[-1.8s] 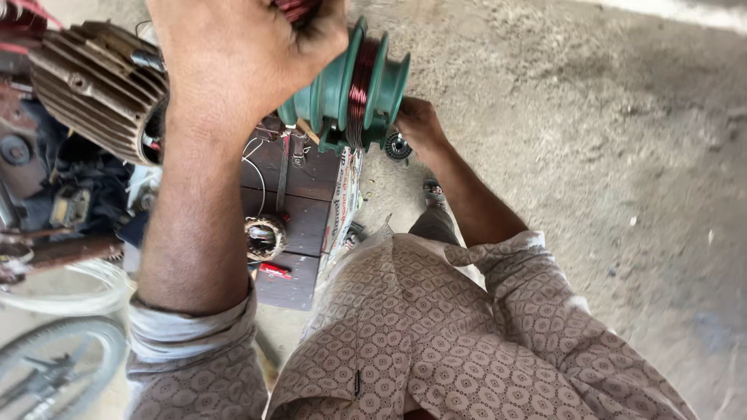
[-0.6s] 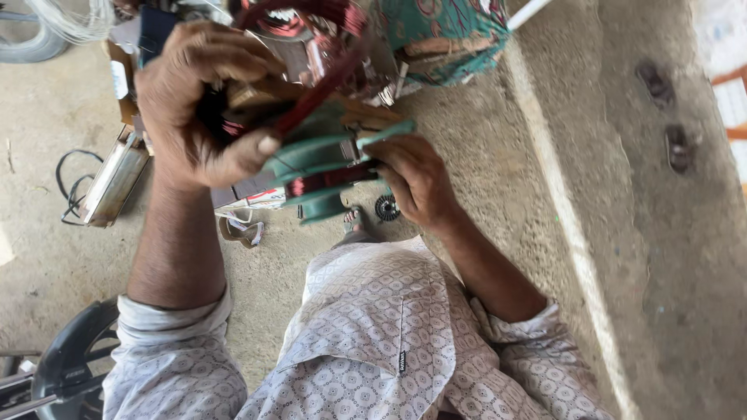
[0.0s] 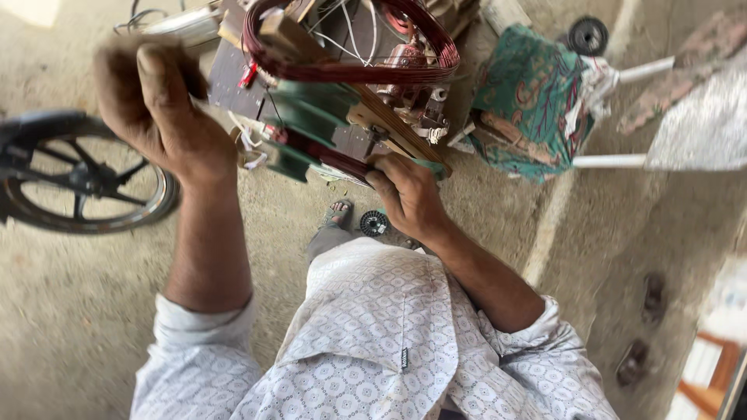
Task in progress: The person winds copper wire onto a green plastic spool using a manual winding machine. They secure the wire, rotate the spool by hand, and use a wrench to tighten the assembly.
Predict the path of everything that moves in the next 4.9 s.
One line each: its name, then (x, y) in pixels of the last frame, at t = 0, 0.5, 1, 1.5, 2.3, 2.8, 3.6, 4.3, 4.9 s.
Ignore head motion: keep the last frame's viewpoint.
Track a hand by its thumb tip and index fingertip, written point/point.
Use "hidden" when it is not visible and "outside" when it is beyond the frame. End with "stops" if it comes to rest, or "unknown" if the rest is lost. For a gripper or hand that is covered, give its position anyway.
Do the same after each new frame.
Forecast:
green stepped spool with copper winding on a wooden arm: (309, 126) (305, 135) (321, 116) (331, 112) hidden hidden hidden hidden hidden
dark metal pliers: hidden hidden hidden (462, 61) (486, 121) (466, 221) (449, 225) (455, 222) (457, 215)
left hand: (163, 71)/(179, 70) (333, 187)/(343, 173) (344, 152)/(360, 146) (358, 140)/(371, 137) (352, 171)/(366, 163) (346, 173)/(357, 167) (360, 190)/(372, 174) (372, 196)/(388, 178) (374, 196)/(387, 176)
right hand: (367, 174)/(367, 169) (374, 183)/(368, 180) (460, 115)/(456, 114) (463, 79)/(462, 58) (477, 135)/(480, 142) (490, 231)/(475, 208) (473, 238)/(467, 211) (479, 237)/(466, 207) (482, 229)/(473, 200)

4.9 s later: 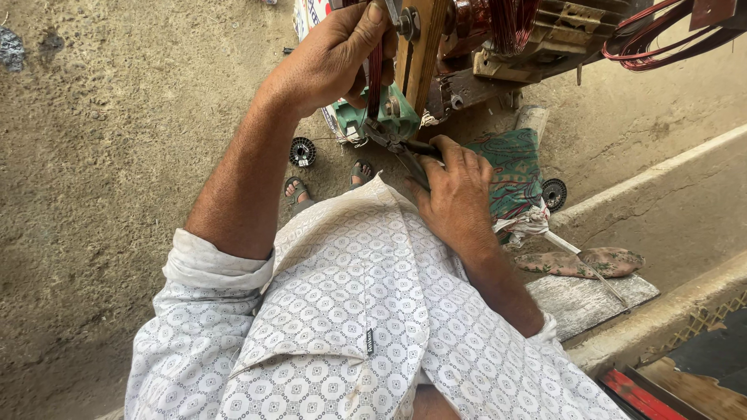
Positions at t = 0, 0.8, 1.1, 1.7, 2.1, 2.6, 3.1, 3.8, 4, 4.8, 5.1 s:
dark metal pliers: (403, 149) (388, 140) (391, 140) (419, 151) (458, 142) (461, 92) (462, 99) stops
left hand: (374, 13)/(393, 39) (375, 24)/(390, 49) (377, 25)/(389, 52) (396, 20)/(401, 54) (412, 10)/(410, 46) (409, 13)/(407, 46) (393, 4)/(397, 43) (386, 2)/(394, 41) (388, 1)/(395, 42) (390, 5)/(399, 43) outside
right hand: (406, 185)/(422, 158) (394, 174)/(407, 142) (399, 166)/(413, 144) (445, 179)/(439, 180) (482, 151)/(475, 145) (470, 99)/(482, 96) (394, 149)/(394, 128) (403, 133)/(398, 126) (383, 135)/(375, 133) (410, 70)/(409, 38) (426, 51)/(416, 9)

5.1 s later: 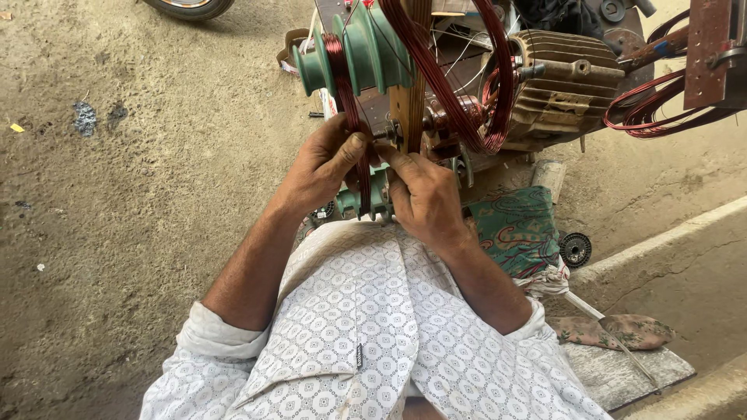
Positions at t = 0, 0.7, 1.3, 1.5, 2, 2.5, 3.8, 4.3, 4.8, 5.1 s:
green stepped spool with copper winding on a wooden arm: (353, 56) (361, 66) (362, 50) (360, 53) (357, 55) (367, 53) (392, 49) (374, 62) (365, 76) (359, 90)
left hand: (356, 136)/(370, 132) (363, 137)/(356, 143) (391, 149)/(384, 148) (378, 136)/(368, 147) (355, 124)/(368, 105) (374, 118)/(372, 97) (402, 89)/(407, 89) (379, 95)/(390, 137) (379, 108)/(391, 131) (375, 121)/(390, 123)
right hand: (393, 172)/(381, 144) (381, 150)/(374, 123) (400, 150)/(390, 139) (399, 151)/(391, 131) (394, 163)/(379, 137) (422, 193)/(420, 179) (467, 149)/(483, 131) (459, 155)/(465, 143) (447, 174)/(460, 163) (433, 190)/(445, 187)

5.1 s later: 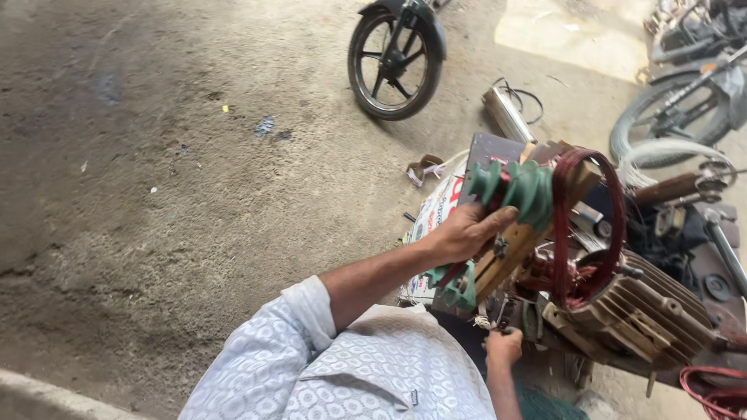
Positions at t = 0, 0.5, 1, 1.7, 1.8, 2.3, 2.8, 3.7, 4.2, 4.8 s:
green stepped spool with copper winding on a wooden arm: (510, 190) (510, 192) (522, 197) (522, 186) (522, 184) (520, 182) (523, 183) (526, 184) stops
silver open-ended wrench: (502, 317) (585, 373) (691, 268) (614, 234) (602, 239) (662, 220) (644, 206) (648, 215) (666, 243) (652, 216)
left hand: (512, 211)/(514, 223) (506, 217)/(516, 206) (524, 221)/(521, 223) (522, 209)/(509, 230) (522, 207)/(510, 226) (518, 206)/(510, 223) (523, 204)/(518, 221) (526, 205)/(517, 225) (529, 204)/(519, 225) (531, 203)/(523, 224)
right hand: (494, 314)/(505, 318) (594, 380)/(599, 389) (733, 289)/outside (612, 259)/(615, 265) (595, 265)/(600, 275) (705, 234)/(714, 232) (662, 211)/(659, 210) (662, 223)/(662, 222) (672, 292)/(680, 297) (671, 223)/(669, 225)

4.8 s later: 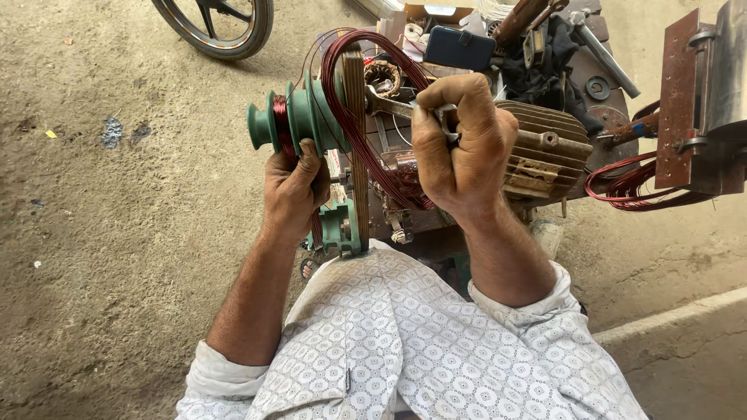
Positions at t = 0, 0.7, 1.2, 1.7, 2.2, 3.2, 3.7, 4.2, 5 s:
green stepped spool with copper winding on a wooden arm: (296, 120) (306, 116) (306, 118) (302, 118) (306, 117) (311, 115) (313, 119) stops
silver open-ended wrench: (409, 112) (582, 152) (446, 204) hidden hidden hidden hidden hidden hidden
left hand: (307, 145)/(319, 168) (313, 141)/(320, 157) (316, 144)/(327, 160) (311, 144)/(323, 158) (317, 144)/(330, 155) (319, 142)/(330, 157) (324, 141)/(331, 165) (319, 146)/(334, 158) (318, 147)/(334, 157)
right hand: (430, 112)/(428, 115) (574, 197)/(587, 200) (435, 198)/(442, 194) (437, 150)/(425, 143) (382, 86)/(373, 113) (382, 83)/(366, 106) (386, 103)/(384, 88) (381, 98)/(377, 83) (388, 79)/(380, 102)

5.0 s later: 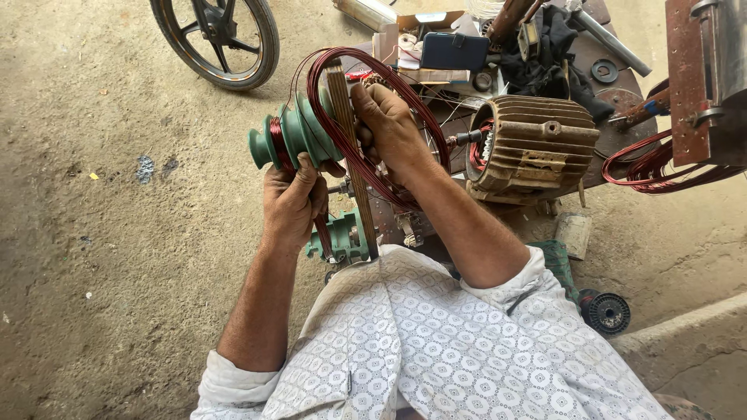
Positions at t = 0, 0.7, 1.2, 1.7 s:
green stepped spool with copper winding on a wooden arm: (295, 138) (292, 141) (282, 151) (292, 142)
left hand: (303, 159)/(321, 167) (301, 161)/(324, 172) (292, 172)/(317, 184) (299, 165)/(316, 167)
right hand: (361, 89)/(360, 112) (356, 113)/(354, 105) (354, 123)/(353, 113) (379, 155)/(372, 136)

